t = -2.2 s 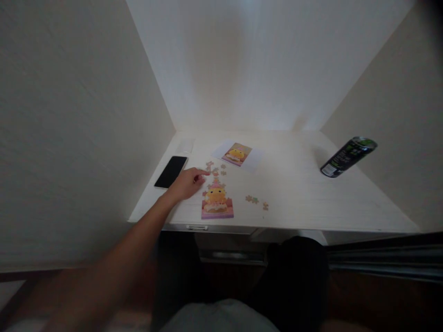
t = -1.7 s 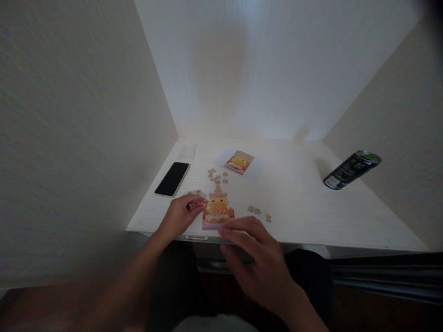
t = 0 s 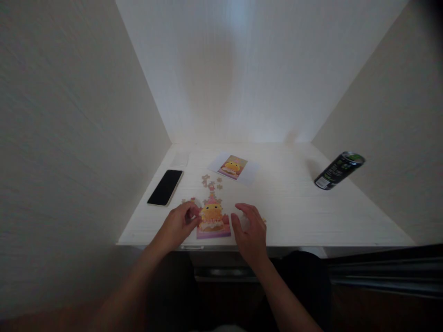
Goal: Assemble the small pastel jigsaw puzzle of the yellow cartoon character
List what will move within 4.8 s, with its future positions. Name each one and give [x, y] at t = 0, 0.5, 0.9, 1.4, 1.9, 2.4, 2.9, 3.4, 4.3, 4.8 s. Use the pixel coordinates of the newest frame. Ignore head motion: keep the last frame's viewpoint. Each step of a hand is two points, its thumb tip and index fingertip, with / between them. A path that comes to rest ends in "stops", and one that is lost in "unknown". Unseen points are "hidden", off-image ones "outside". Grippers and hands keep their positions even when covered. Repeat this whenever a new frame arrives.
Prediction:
pink puzzle piece: [199, 213] [218, 206] [228, 209] [224, 211] [223, 211] hidden hidden hidden hidden hidden
left hand: [201, 218]/[198, 215] [214, 211]/[216, 208] [221, 209]/[222, 204] [220, 230]/[223, 215] [220, 230]/[223, 216] [188, 204]/[193, 199] [194, 200]/[201, 199] [201, 211]/[202, 206] [204, 230]/[206, 220] [201, 232]/[205, 220]
right hand: [236, 216]/[235, 207] [226, 212]/[223, 206] [231, 209]/[226, 203] [227, 212]/[223, 212] [228, 211]/[224, 215] [241, 203]/[241, 200] [233, 213]/[231, 209] [209, 238]/[208, 228] stops

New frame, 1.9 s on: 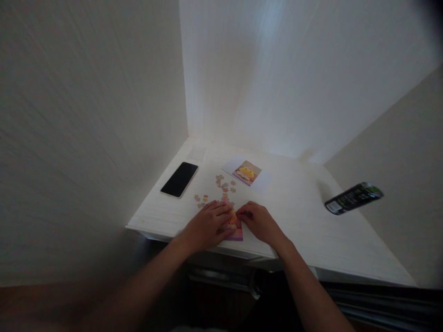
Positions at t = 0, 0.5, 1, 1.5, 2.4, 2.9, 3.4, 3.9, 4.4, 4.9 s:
left hand: [233, 233]/[237, 220] [203, 200]/[208, 196] [209, 198]/[216, 197] [216, 210]/[217, 205] [217, 230]/[220, 220] [215, 231]/[219, 219] [219, 228]/[218, 221] [216, 230]/[218, 219] [217, 225]/[219, 214] [219, 227]/[222, 215]
right hand: [241, 215]/[236, 218] [258, 210]/[256, 207] [249, 219]/[247, 214] [222, 239]/[221, 229] [222, 238]/[221, 229] [222, 238]/[220, 229] [222, 238]/[219, 228] [227, 189]/[228, 188] [232, 190]/[230, 188] [236, 194]/[233, 195]

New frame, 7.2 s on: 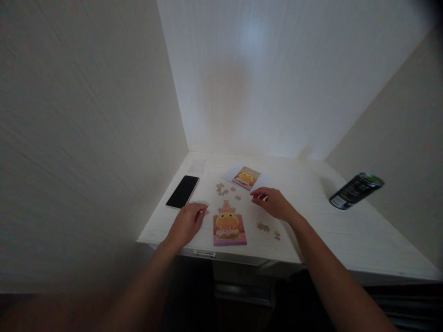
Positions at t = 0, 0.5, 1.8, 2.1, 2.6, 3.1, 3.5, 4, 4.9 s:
orange and pink puzzle piece: [278, 236] hidden [278, 234] [273, 232] [225, 227] [217, 208] [217, 211] [216, 209] [214, 214]
left hand: [204, 213]/[208, 209] [208, 213]/[212, 210] [196, 225]/[196, 217] [209, 232]/[212, 226] [224, 227]/[224, 225] [218, 209]/[217, 206] [218, 211]/[220, 211] [217, 210]/[220, 209] [197, 205]/[200, 201]
right hand: [254, 199]/[251, 196] [266, 232]/[263, 225] [281, 237]/[278, 236] [275, 235]/[274, 232] [226, 232]/[228, 232] [229, 240]/[229, 232] [229, 240]/[229, 232] [228, 239]/[229, 232] [264, 225]/[262, 217]

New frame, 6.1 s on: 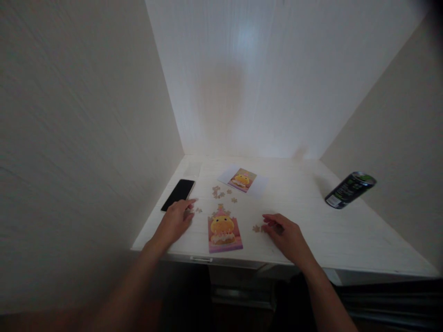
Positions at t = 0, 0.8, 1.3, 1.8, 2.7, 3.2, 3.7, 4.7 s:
left hand: [190, 215]/[195, 202] [220, 185]/[218, 182] [223, 188]/[223, 185] [228, 184]/[227, 180] [232, 227]/[234, 211] [230, 236]/[228, 214] [226, 227]/[226, 216] [209, 213]/[213, 208]
right hand: [266, 226]/[262, 218] [260, 219]/[256, 212] [254, 209]/[251, 204] [257, 207]/[253, 203] [238, 211]/[237, 210] [236, 214]/[233, 215] [235, 192]/[232, 191] [239, 204]/[236, 202]

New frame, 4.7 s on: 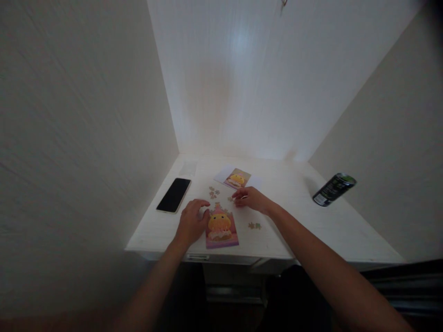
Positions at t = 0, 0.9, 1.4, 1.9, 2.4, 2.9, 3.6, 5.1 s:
left hand: [207, 211]/[211, 206] [223, 228]/[223, 214] stops
right hand: [236, 203]/[232, 200] [232, 209]/[232, 208] [232, 208]/[230, 208] [229, 205]/[228, 203] [220, 194]/[216, 190] [227, 202]/[224, 201] stops

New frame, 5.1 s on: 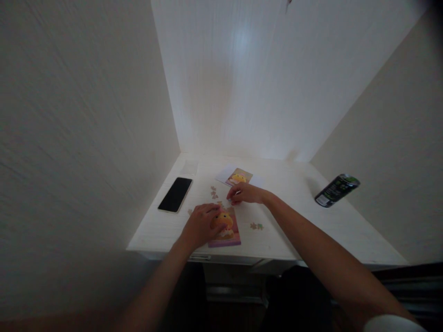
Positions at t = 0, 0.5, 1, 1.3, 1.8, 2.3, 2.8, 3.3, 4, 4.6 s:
pale pastel puzzle piece: hidden hidden hidden [197, 208] [198, 208] [209, 204] [223, 196] [224, 194] [227, 187] [231, 184]
left hand: [223, 226]/[224, 213] [222, 221]/[223, 212] [203, 198]/[208, 193] [212, 192]/[216, 193] [195, 209]/[198, 210] [211, 205]/[211, 206] [226, 201]/[225, 199] [228, 198]/[225, 196] [232, 195]/[234, 185] [234, 187]/[230, 184]
right hand: [231, 200]/[227, 201] [230, 199]/[227, 201] [233, 194]/[231, 193] [238, 186]/[237, 185] [238, 185]/[237, 184] [233, 194]/[232, 191] [227, 197]/[226, 196] [228, 195]/[228, 194] [229, 192]/[230, 190] [236, 184]/[236, 182]

